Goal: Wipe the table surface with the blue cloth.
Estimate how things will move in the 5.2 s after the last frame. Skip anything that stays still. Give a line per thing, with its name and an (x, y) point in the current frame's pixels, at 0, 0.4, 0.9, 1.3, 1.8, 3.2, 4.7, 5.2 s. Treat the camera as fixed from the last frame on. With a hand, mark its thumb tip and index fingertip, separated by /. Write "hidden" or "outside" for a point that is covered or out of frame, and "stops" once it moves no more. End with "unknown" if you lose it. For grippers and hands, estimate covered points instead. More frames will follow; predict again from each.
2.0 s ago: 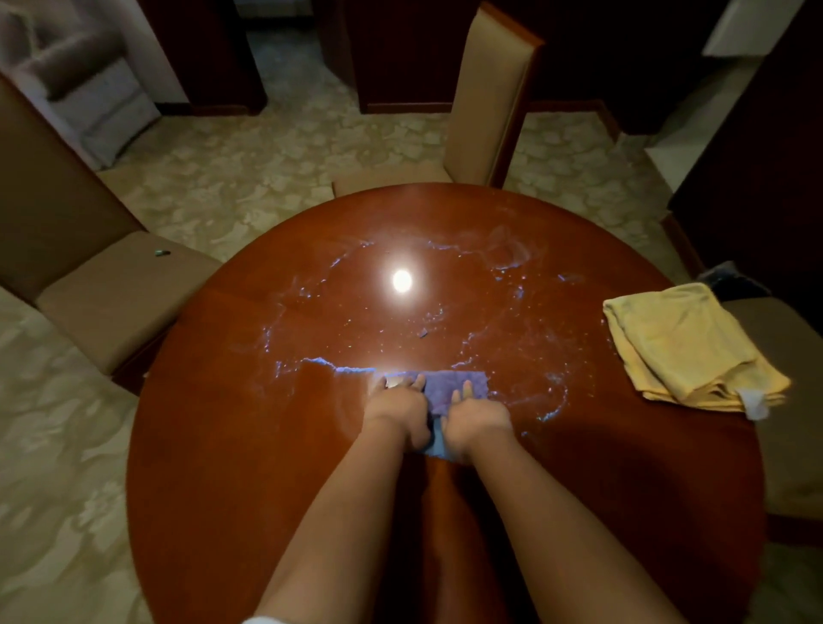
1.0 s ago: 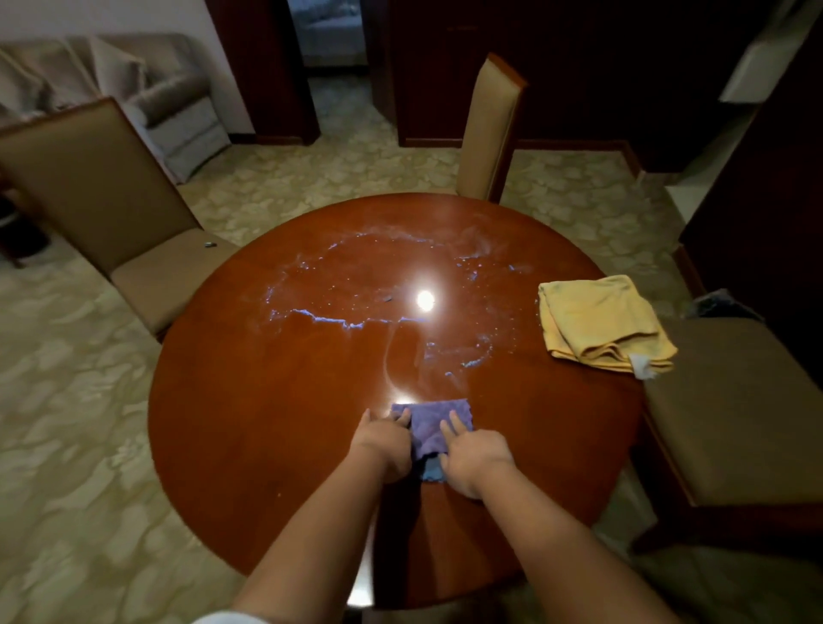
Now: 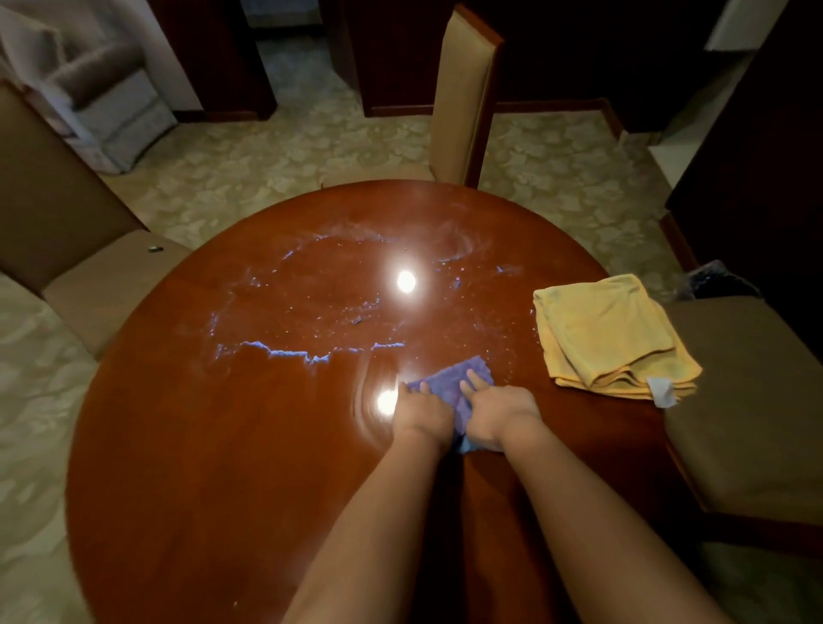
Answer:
purple-blue cloth: (454, 398) (423, 352) (425, 406) (479, 460) (499, 399) (506, 294) (484, 285) (486, 262)
left hand: (445, 417)/(440, 398) (413, 375)/(411, 357) (406, 430)/(408, 393) (455, 487)/(459, 438) (480, 428)/(482, 387) (510, 317)/(498, 286) (489, 321)/(477, 288) (491, 285)/(482, 272)
right hand: (467, 411)/(458, 370) (432, 355)/(426, 331) (446, 417)/(437, 377) (508, 478)/(495, 425) (508, 409)/(513, 372) (519, 289)/(514, 274) (490, 276)/(491, 267) (489, 249)/(479, 246)

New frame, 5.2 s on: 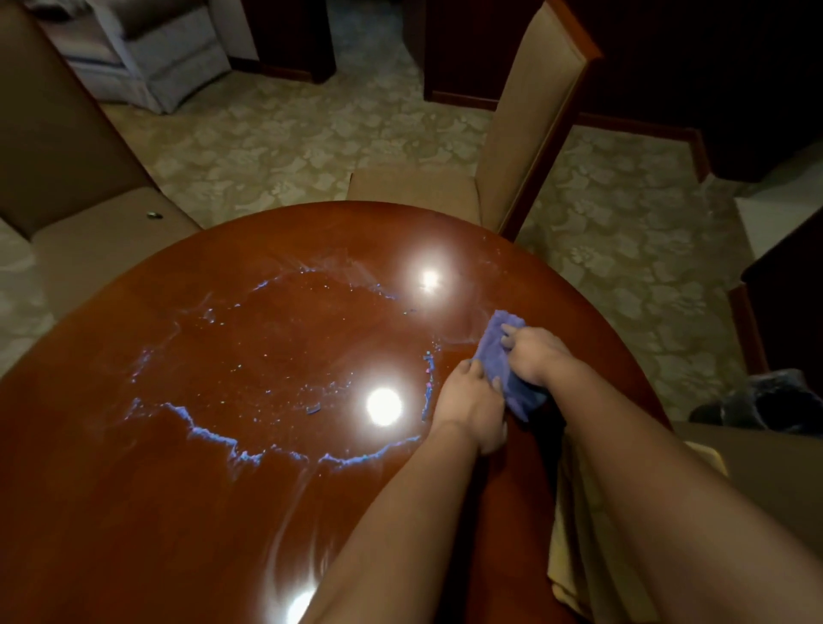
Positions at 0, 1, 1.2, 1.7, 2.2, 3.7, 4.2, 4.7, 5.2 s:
purple-blue cloth: (504, 364) (478, 414) (474, 460) (428, 543) (402, 470) (251, 587) (231, 611) (256, 579) (294, 499)
left hand: (503, 407)/(495, 378) (466, 461)/(460, 434) (455, 510)/(449, 479) (386, 596)/(400, 548) (385, 527)/(383, 487) (209, 593)/(241, 542) (199, 608)/(232, 532) (224, 596)/(245, 522) (267, 508)/(279, 450)
right hand: (513, 347)/(503, 331) (495, 395)/(486, 376) (495, 440)/(484, 418) (454, 516)/(453, 475) (420, 446)/(419, 417) outside/(273, 604) (232, 614)/(276, 534) (252, 588)/(305, 566) (303, 518)/(341, 483)

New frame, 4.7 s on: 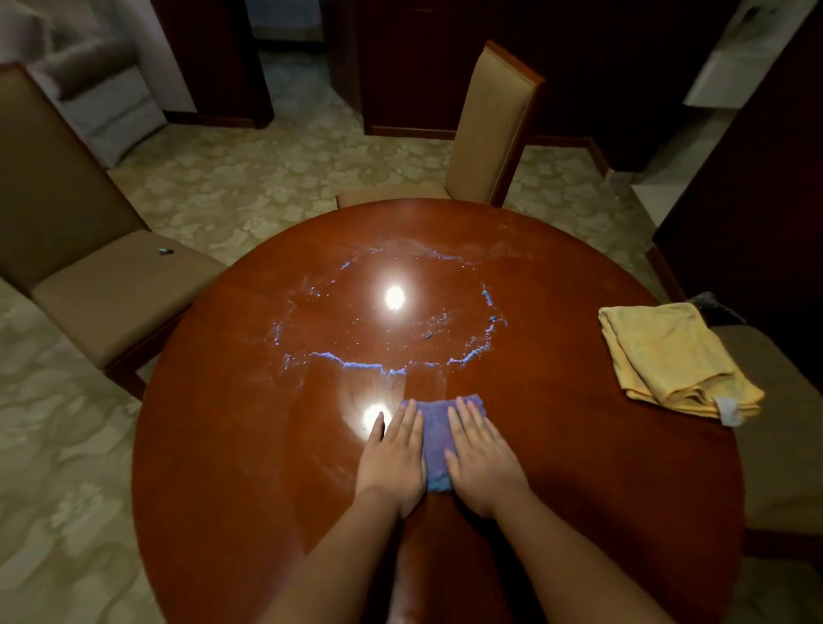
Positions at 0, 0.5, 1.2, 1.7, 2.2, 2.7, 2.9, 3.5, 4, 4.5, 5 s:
purple-blue cloth: (436, 441) (437, 392) (453, 411) (489, 394) (481, 353) (518, 415) (517, 413) (510, 330) (495, 307) (495, 364) (397, 441)
left hand: (423, 450)/(418, 404) (426, 397)/(419, 360) (442, 418)/(435, 378) (478, 400)/(471, 363) (470, 365)/(462, 332) (501, 432)/(498, 388) (506, 422)/(502, 385) (512, 356)/(498, 358) (512, 348)/(492, 349) (484, 402)/(478, 362) (387, 452)/(386, 420)
right hand: (443, 438)/(454, 440) (449, 402)/(458, 384) (459, 409)/(468, 402) (496, 381)/(506, 373) (489, 346)/(491, 334) (540, 417)/(524, 378) (516, 405)/(525, 373) (514, 330)/(503, 298) (503, 315)/(482, 287) (507, 381)/(491, 332) (412, 439)/(407, 400)

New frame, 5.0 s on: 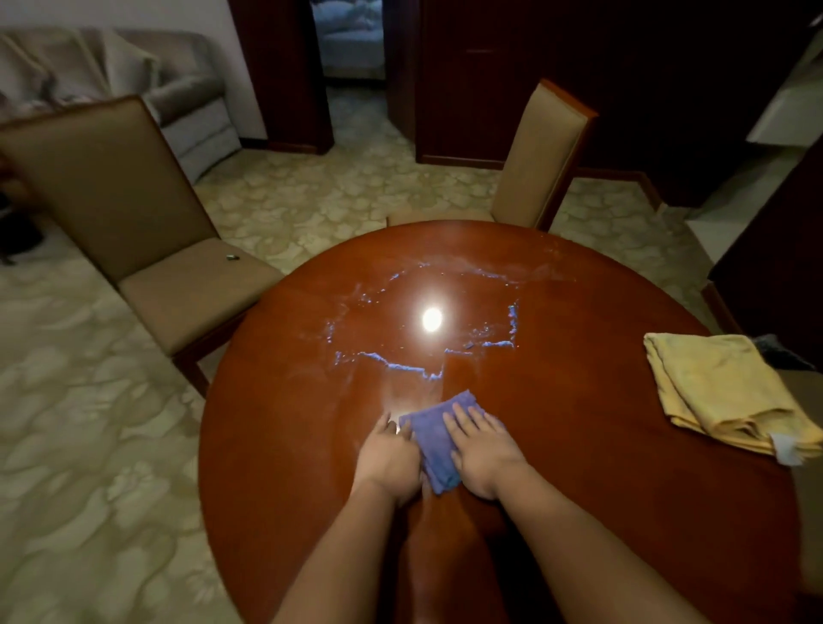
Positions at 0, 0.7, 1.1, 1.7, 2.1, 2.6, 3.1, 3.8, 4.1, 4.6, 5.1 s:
purple-blue cloth: (435, 440) (426, 380) (424, 387) (372, 424) (381, 373) (371, 388) (323, 421) (320, 379) (337, 343) (334, 336) (305, 396)
left hand: (426, 448)/(425, 419) (422, 373)/(410, 371) (416, 385)/(407, 378) (357, 426)/(359, 401) (366, 378)/(373, 346) (358, 395)/(363, 359) (302, 425)/(314, 390) (303, 387)/(319, 354) (322, 352)/(339, 326) (319, 334)/(342, 311) (288, 390)/(316, 367)
right hand: (449, 440)/(446, 404) (431, 385)/(438, 355) (429, 390)/(437, 367) (376, 438)/(389, 398) (375, 389)/(388, 353) (368, 405)/(385, 368) (326, 441)/(341, 399) (309, 399)/(335, 357) (318, 358)/(350, 327) (317, 349)/(349, 325) (288, 417)/(327, 390)

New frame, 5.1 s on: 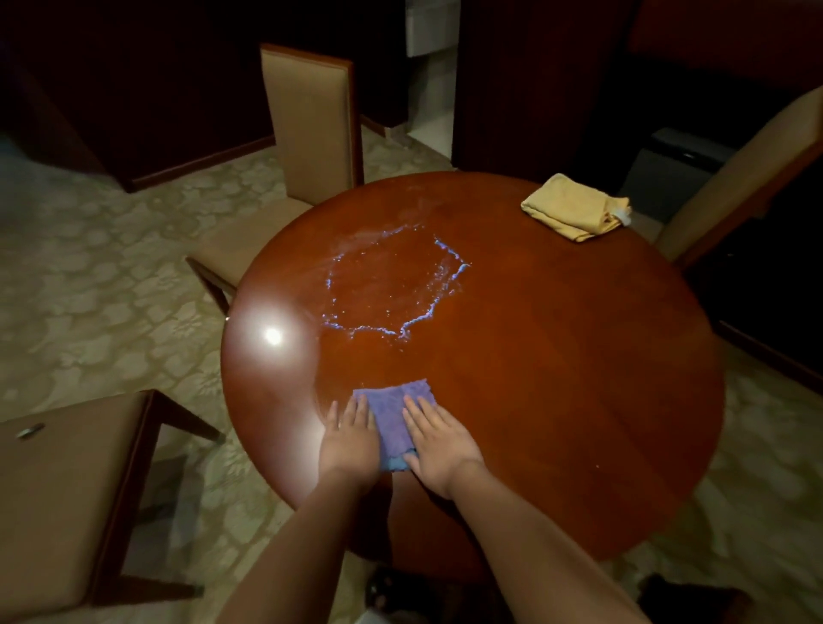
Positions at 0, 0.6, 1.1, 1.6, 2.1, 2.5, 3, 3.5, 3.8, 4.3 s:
purple-blue cloth: (392, 422) (383, 366) (383, 345) (363, 379) (358, 317) (375, 286) (355, 323) (366, 362) (393, 360) (415, 306)
left hand: (373, 432)/(369, 396) (375, 383)/(369, 350) (371, 355)/(366, 329) (355, 399)/(345, 367) (348, 326)/(348, 301) (362, 288)/(369, 272) (342, 328)/(349, 306) (344, 383)/(359, 348) (369, 380)/(387, 345) (399, 317)/(408, 293)
right hand: (401, 447)/(404, 400) (390, 392)/(390, 352) (387, 369)/(387, 334) (372, 412)/(364, 368) (349, 340)/(358, 309) (364, 305)/(377, 282) (349, 346)/(356, 317) (362, 392)/(369, 357) (398, 383)/(402, 348) (422, 320)/(422, 296)

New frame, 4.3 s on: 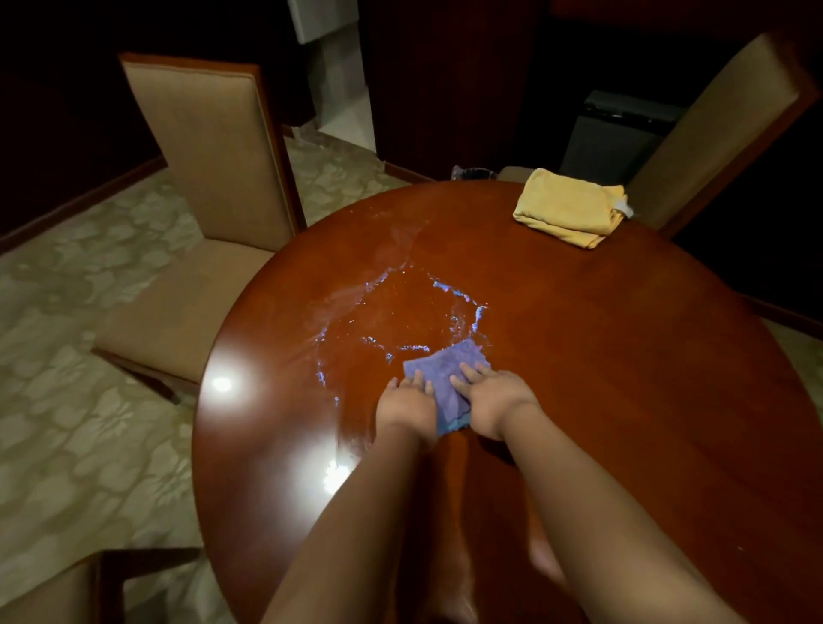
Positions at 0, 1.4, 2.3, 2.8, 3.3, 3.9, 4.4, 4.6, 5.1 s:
purple-blue cloth: (446, 385) (330, 422) (315, 386) (306, 382) (316, 327) (357, 299) (319, 324) (301, 346) (302, 312)
left hand: (433, 407)/(431, 367) (307, 418)/(312, 387) (293, 377)/(314, 352) (282, 387)/(297, 357) (301, 314)/(317, 296) (341, 288)/(374, 281) (303, 314)/(331, 297) (279, 343)/(298, 324) (293, 314)/(303, 286)
right hand: (463, 402)/(448, 366) (345, 449)/(327, 413) (319, 424)/(316, 379) (307, 419)/(307, 373) (315, 363)/(317, 321) (332, 335)/(348, 302) (295, 367)/(314, 328) (280, 381)/(300, 349) (286, 346)/(303, 308)

